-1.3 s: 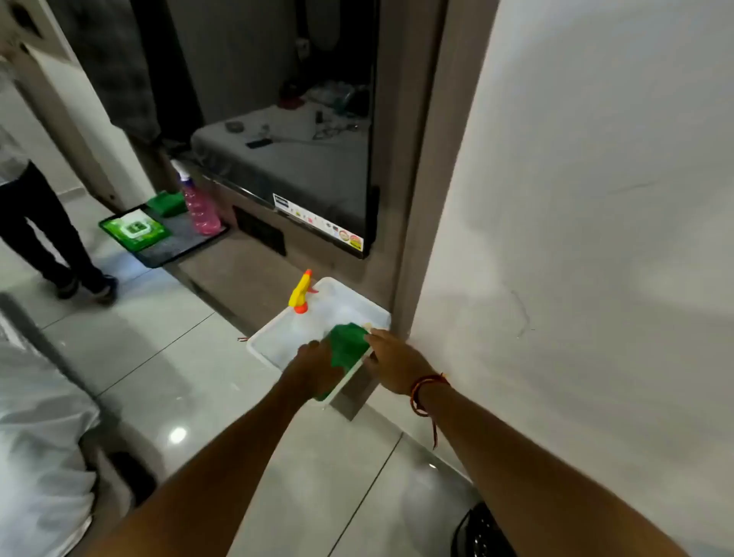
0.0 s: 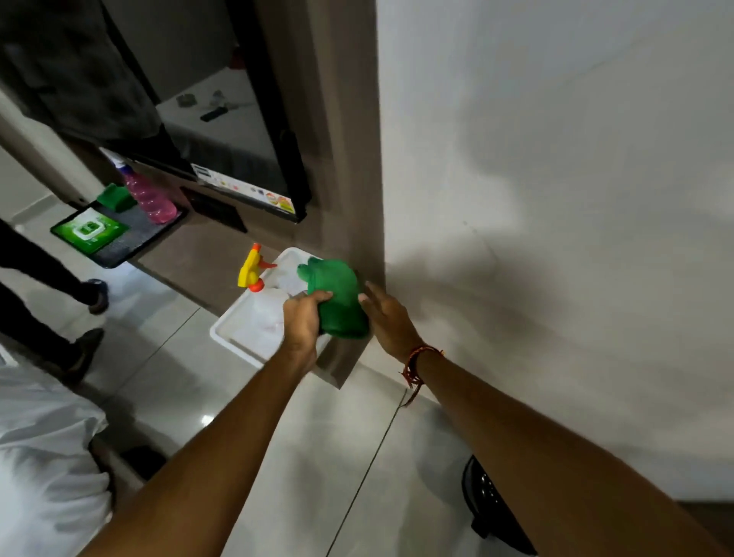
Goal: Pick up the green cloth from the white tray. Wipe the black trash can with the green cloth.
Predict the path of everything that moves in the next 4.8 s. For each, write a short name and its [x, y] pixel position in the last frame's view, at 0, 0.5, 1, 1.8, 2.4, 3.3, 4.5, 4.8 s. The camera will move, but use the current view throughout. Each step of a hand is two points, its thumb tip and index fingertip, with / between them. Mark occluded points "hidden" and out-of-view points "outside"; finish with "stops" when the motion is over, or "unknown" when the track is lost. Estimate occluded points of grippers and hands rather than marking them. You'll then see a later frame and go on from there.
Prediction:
folded green cloth with a beige tag: [336, 297] [532, 430] [544, 518] [556, 500] [564, 497] [537, 510] [487, 465] [486, 476]
left hand: [330, 296]/[329, 292] [516, 417]/[523, 419] [536, 506]/[535, 499] [525, 491]/[529, 462] [526, 491]/[530, 462] [523, 496]/[528, 463] [498, 472]/[493, 445] [504, 487]/[496, 458]
right hand: [361, 296]/[362, 286] [545, 450]/[542, 402] [556, 544]/[564, 505] [550, 493]/[567, 482] [569, 491]/[585, 487] [523, 505]/[543, 496] [544, 482]/[560, 473] [543, 482]/[559, 472]

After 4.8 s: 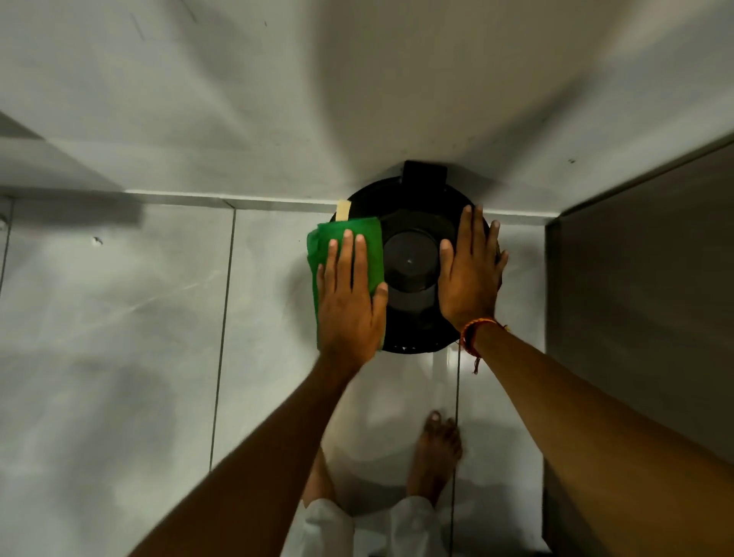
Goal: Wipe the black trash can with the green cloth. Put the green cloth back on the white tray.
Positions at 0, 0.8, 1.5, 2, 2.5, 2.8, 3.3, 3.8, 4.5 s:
folded green cloth with a beige tag: [346, 279] [406, 318] [321, 256] [349, 341] [343, 239] [390, 257] [362, 254] [370, 265] hidden
left hand: [381, 282]/[356, 241] [446, 339]/[432, 293] [335, 262]/[325, 226] [378, 357]/[346, 324] [382, 246]/[374, 210] [434, 282]/[425, 239] [412, 251]/[396, 213] [361, 282]/[354, 276] unknown
right hand: [445, 242]/[470, 212] [449, 241]/[473, 209] [443, 242]/[467, 213] [444, 241]/[469, 213] [443, 243]/[466, 214] [442, 244]/[467, 214] [444, 244]/[467, 212] [382, 279]/[399, 256] unknown

